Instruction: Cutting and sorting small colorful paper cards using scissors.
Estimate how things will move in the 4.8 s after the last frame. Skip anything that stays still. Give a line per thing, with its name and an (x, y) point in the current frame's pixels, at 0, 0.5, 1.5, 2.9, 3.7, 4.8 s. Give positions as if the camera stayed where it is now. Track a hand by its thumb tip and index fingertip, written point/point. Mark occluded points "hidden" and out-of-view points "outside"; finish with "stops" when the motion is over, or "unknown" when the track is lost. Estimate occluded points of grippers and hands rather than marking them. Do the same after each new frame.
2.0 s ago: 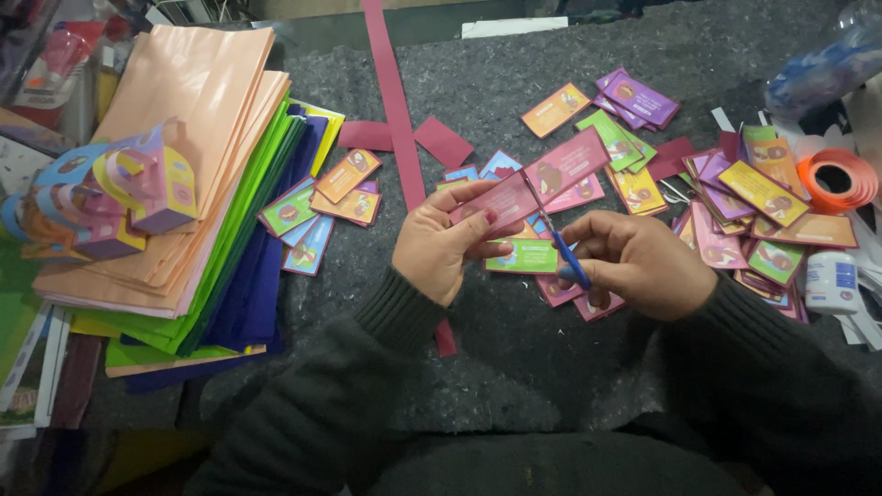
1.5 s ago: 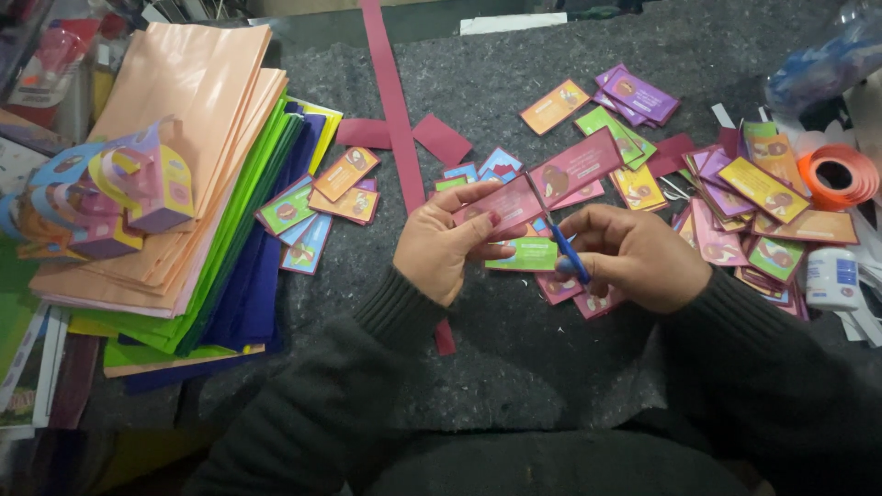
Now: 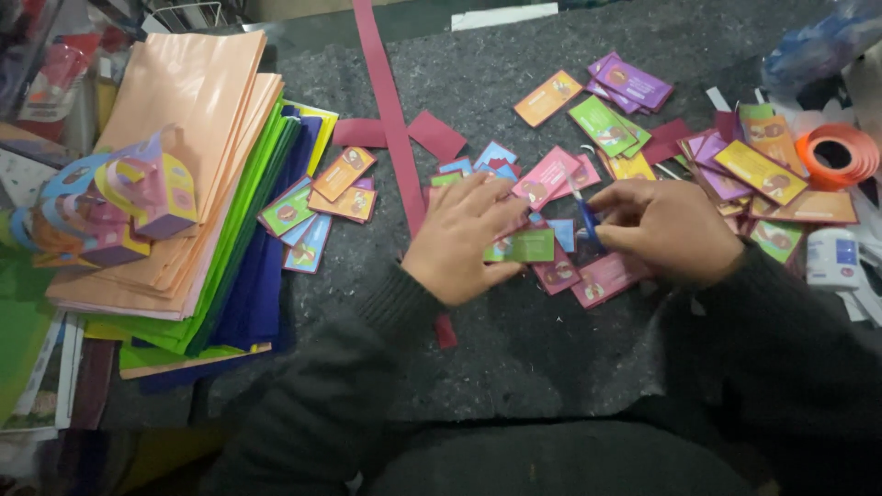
blue-handled scissors: (586, 214) (574, 215) (568, 223) (656, 220) (594, 225) (565, 237)
pink printed card: (481, 210) (495, 221) (441, 201) stops
blue printed card: hidden hidden hidden (546, 249) (475, 173) (497, 191)
pink printed card: hidden hidden hidden (621, 254) (557, 133) (587, 153)
left hand: (520, 261)/(521, 194) (490, 245)/(491, 223) (504, 279)/(507, 233) (520, 257)/(539, 221) (455, 188)/(463, 160) (479, 204)/(492, 172)
right hand: (601, 234)/(595, 206) (573, 234)/(553, 226) (551, 255)/(554, 234) (644, 251)/(642, 227) (597, 242)/(578, 198) (571, 266)/(548, 236)

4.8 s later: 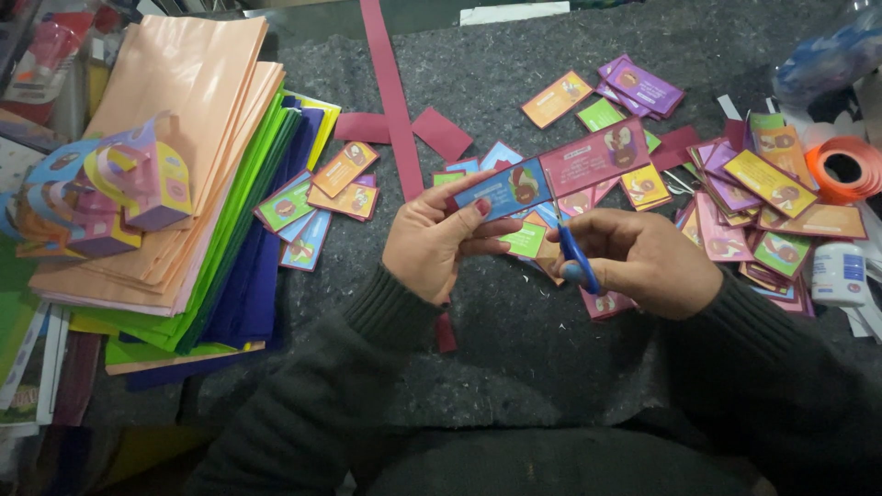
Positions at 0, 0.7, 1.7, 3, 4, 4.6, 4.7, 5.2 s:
blue-handled scissors: (568, 241) (568, 240) (566, 234) (607, 197) (559, 245) (549, 242) (551, 245) (594, 200)
blue printed card: (502, 193) (503, 192) (501, 188) (515, 202) (505, 223) (522, 237) (524, 238) (515, 228)
pink printed card: (594, 157) (597, 157) (586, 147) (521, 176) stops
left hand: (483, 206)/(496, 173) (484, 207)/(497, 174) (482, 203)/(495, 169) (492, 214)/(506, 187) (502, 219)/(511, 211) (516, 230)/(519, 232) (516, 232)/(520, 232) (510, 226)/(514, 237)
right hand: (573, 271)/(550, 240) (573, 273)/(550, 238) (568, 262)/(551, 236) (587, 228)/(592, 171) (556, 269)/(546, 224) (557, 270)/(545, 233) (557, 269)/(543, 232) (582, 230)/(583, 200)

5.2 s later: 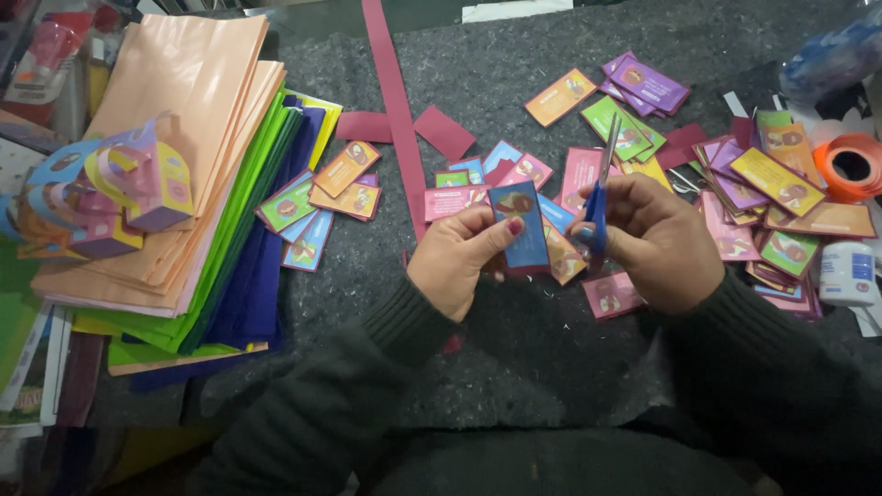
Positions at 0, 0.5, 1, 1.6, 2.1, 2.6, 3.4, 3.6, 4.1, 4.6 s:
blue-handled scissors: (599, 200) (579, 235) (606, 206) (606, 195) (604, 196) (583, 225) (576, 235) (575, 233) (575, 232) (595, 219)
blue printed card: (520, 227) (517, 208) (552, 230) (555, 229) (562, 226) (531, 192) (530, 201) (530, 200) (537, 203) (543, 209)
left hand: (514, 226)/(518, 236) (501, 212)/(517, 217) (513, 223)/(532, 214) (516, 220)/(536, 224) (516, 221)/(536, 222) (484, 196)/(498, 183) (490, 202)/(506, 185) (489, 200)/(507, 189) (492, 202)/(509, 192) (502, 209)/(517, 195)
right hand: (587, 230)/(588, 199) (575, 247)/(578, 190) (603, 226)/(611, 169) (604, 214)/(610, 167) (601, 219)/(608, 160) (591, 250)/(574, 216) (582, 261)/(562, 228) (581, 258)/(564, 226) (581, 255)/(562, 222) (595, 232)/(584, 205)

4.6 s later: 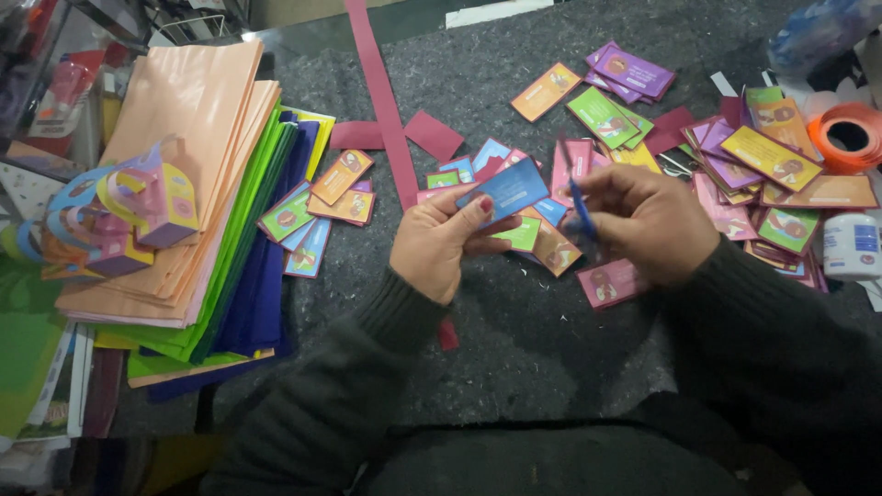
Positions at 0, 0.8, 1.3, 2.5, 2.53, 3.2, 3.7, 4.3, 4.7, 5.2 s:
blue-handled scissors: (580, 207) (645, 125) (600, 159) (637, 140) (638, 137) (676, 104) (716, 105) (597, 233) (588, 240) (591, 240)
blue printed card: (504, 192) (494, 287) stops
green printed card: (520, 234) (524, 232) (532, 243) (482, 184) (498, 202) (534, 278) stops
left hand: (485, 201)/(501, 188) (521, 263)/(537, 216) (516, 278)/(542, 279) (457, 197)/(465, 186) (468, 211)/(477, 199) (453, 181)/(453, 167) (426, 172)/(428, 161) (417, 196)/(385, 201) (417, 190)/(383, 192) (406, 183)/(393, 188)
right hand: (581, 219)/(570, 194) (632, 153)/(625, 124) (595, 191)/(584, 158) (622, 174)/(620, 137) (624, 172)/(619, 138) (661, 131)/(657, 103) (707, 101)/(722, 77) (620, 254)/(621, 229) (605, 261)/(614, 233) (608, 261)/(616, 234)

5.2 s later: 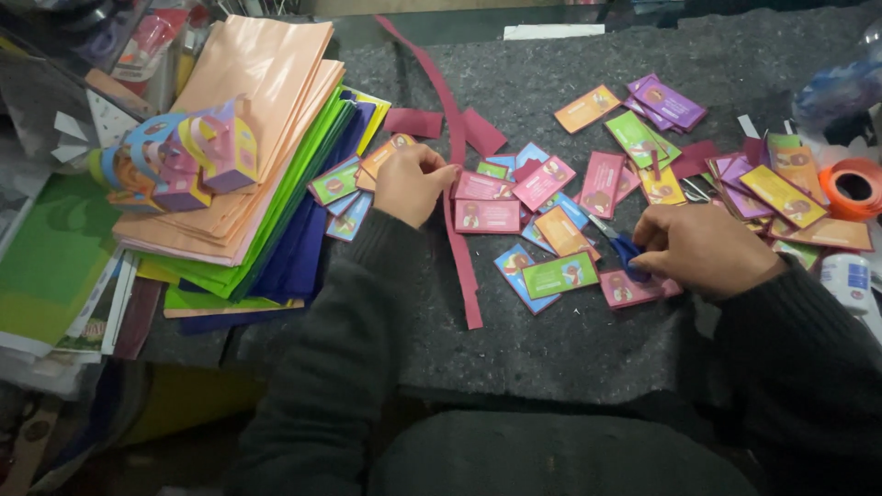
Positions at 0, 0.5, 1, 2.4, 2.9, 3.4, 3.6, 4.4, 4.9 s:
long maroon paper strip: (456, 152) (351, 136) (319, 148) (301, 137) stops
bunch of green and blue cards: (342, 192) (342, 192) (342, 192) (363, 180) (450, 198) (413, 210) stops
bunch of orange cards: (383, 158) (383, 158) (383, 158) (383, 158) (383, 158) (383, 158) (398, 159) (392, 146) (440, 160)
purple printed card: hidden hidden hidden hidden hidden hidden hidden (409, 175) (462, 184)
left hand: (454, 169)/(441, 173) (336, 145)/(328, 145) (300, 166)/(299, 161) (371, 203)/(366, 204) (423, 233)/(430, 210) (384, 181)/(380, 140) (394, 184)/(385, 142) (392, 171)/(400, 165) (436, 182)/(454, 172)

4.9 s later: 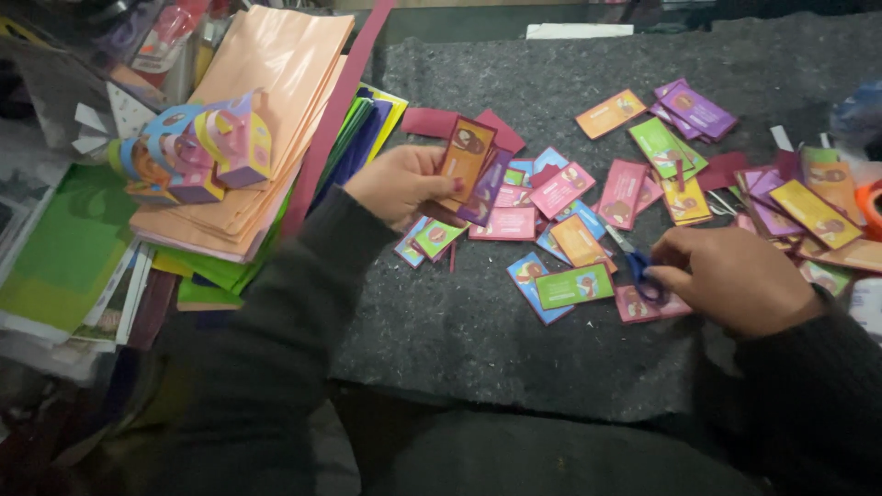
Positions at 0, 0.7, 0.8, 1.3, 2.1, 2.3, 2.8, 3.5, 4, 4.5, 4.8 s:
bunch of orange cards: (463, 164) (510, 161) (508, 158) (490, 139) (511, 160) (530, 181) (557, 214) (547, 194) (544, 190) (554, 216) (556, 209)
purple printed card: (485, 189) (581, 198) (589, 175) (538, 83) (540, 95) stops
orange printed card: (466, 156) (504, 147) (499, 144) (478, 124) (498, 146) (514, 171) (556, 206) (605, 230) (580, 217) (595, 217) (603, 200)
left hand: (459, 186)/(477, 176) (502, 174)/(518, 169) (497, 167)/(514, 165) (479, 145)/(488, 120) (499, 168)/(516, 151) (507, 191)/(520, 174) (538, 226)/(540, 210) (513, 183)/(530, 180) (516, 190)/(531, 184) (550, 238)/(570, 226) (551, 230)/(574, 213)
right hand: (652, 272)/(663, 257) (603, 183)/(597, 171) (614, 158)/(611, 151) (559, 74)/(572, 75) (558, 159)/(549, 139) (579, 176)/(564, 163) (577, 196)/(569, 186) (625, 206)/(621, 204) (605, 202)/(596, 190) (610, 189)/(599, 175) (622, 179)/(622, 155)

